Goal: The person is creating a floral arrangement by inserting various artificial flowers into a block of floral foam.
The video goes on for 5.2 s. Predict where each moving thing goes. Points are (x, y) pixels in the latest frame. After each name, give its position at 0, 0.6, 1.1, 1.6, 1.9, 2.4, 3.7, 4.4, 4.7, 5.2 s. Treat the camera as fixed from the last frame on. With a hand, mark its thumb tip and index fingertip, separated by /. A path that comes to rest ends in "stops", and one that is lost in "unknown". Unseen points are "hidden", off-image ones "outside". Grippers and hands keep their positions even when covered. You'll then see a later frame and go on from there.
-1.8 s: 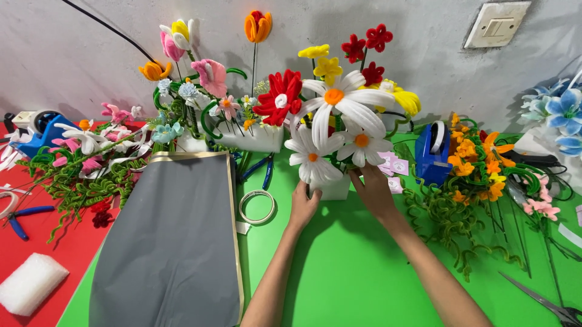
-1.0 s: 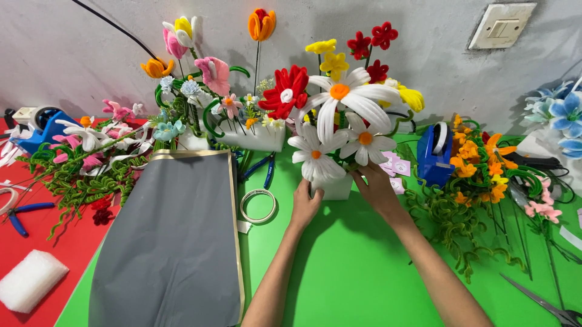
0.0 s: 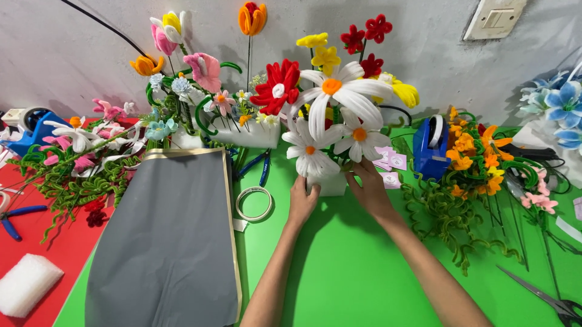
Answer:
right hand: (347, 171)/(345, 164) (339, 176)/(344, 163) (349, 176)/(347, 166) (382, 129)/(382, 125) (378, 115)/(375, 113) (373, 110)/(373, 107) (406, 218)/(400, 211) (419, 199)/(432, 197) (425, 178)/(427, 178) (420, 169)/(429, 187)

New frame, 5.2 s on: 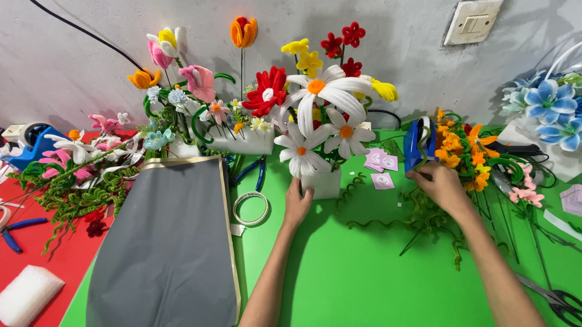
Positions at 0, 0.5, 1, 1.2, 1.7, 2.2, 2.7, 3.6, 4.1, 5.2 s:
curly green pipe-cleaner stem: (423, 150) (372, 166) (395, 178) (397, 182) (380, 200) (380, 200) (388, 213) (336, 159) (325, 124) (326, 131)
right hand: (410, 170)/(420, 187) (368, 175)/(366, 179) (396, 198)/(403, 194) (398, 203)/(402, 198) (422, 223)/(424, 233) (428, 245)/(430, 251) (409, 244)/(406, 250) (347, 185)/(347, 183) (332, 170)/(332, 168) (328, 172)/(325, 163)

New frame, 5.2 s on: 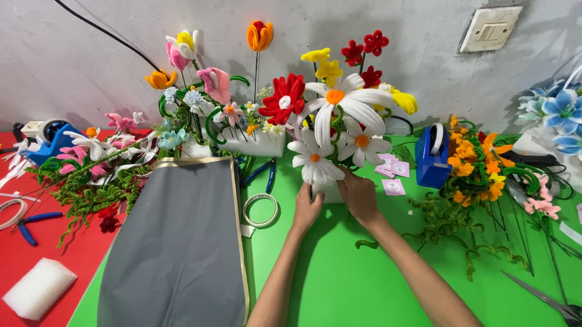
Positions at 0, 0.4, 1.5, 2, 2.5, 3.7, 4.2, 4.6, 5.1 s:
curly green pipe-cleaner stem: (337, 134) (338, 132) (338, 131) (339, 134) (335, 131) (340, 142) (344, 148) (344, 149) (338, 147)
right hand: (339, 175)/(337, 167) (340, 175)/(338, 167) (338, 176)/(338, 177) (338, 179)/(339, 182) (333, 185)/(338, 183) (337, 173)/(338, 172) (336, 172)/(339, 179) (336, 174)/(337, 174) (336, 174)/(338, 172)

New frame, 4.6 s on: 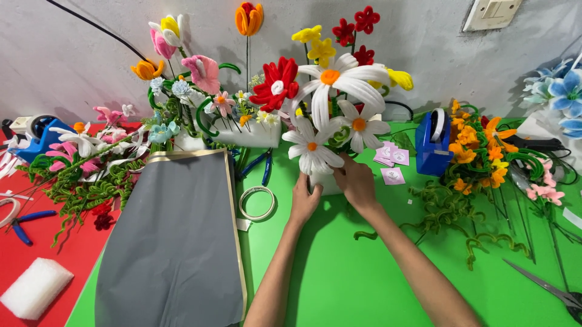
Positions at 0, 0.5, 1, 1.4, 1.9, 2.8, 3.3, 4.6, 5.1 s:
curly green pipe-cleaner stem: (342, 138) (336, 136) (334, 135) (332, 133) (331, 132) (355, 122) (345, 108) (339, 113) (336, 113)
right hand: (334, 165)/(335, 164) (334, 165)/(336, 162) (335, 167)/(336, 162) (328, 164)/(337, 172) (327, 164)/(335, 168) (345, 135)/(345, 132) (344, 121)/(350, 111) (339, 130)/(348, 116) (332, 124)/(339, 105)

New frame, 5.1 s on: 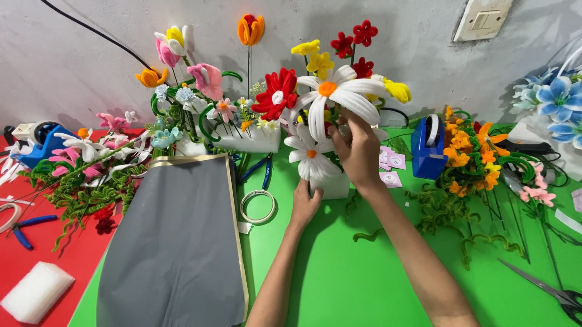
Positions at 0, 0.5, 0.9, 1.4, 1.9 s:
curly green pipe-cleaner stem: (373, 235) (373, 235) (373, 235) (380, 235) (401, 193)
left hand: (320, 190)/(315, 174) (319, 190)/(314, 173) (319, 188)/(314, 170) (316, 186)/(306, 163) (316, 186)/(313, 169)
right hand: (333, 127)/(339, 109) (342, 126)/(336, 118) (400, 147)/(392, 143) (387, 240)/(378, 231) (400, 193)/(396, 186)

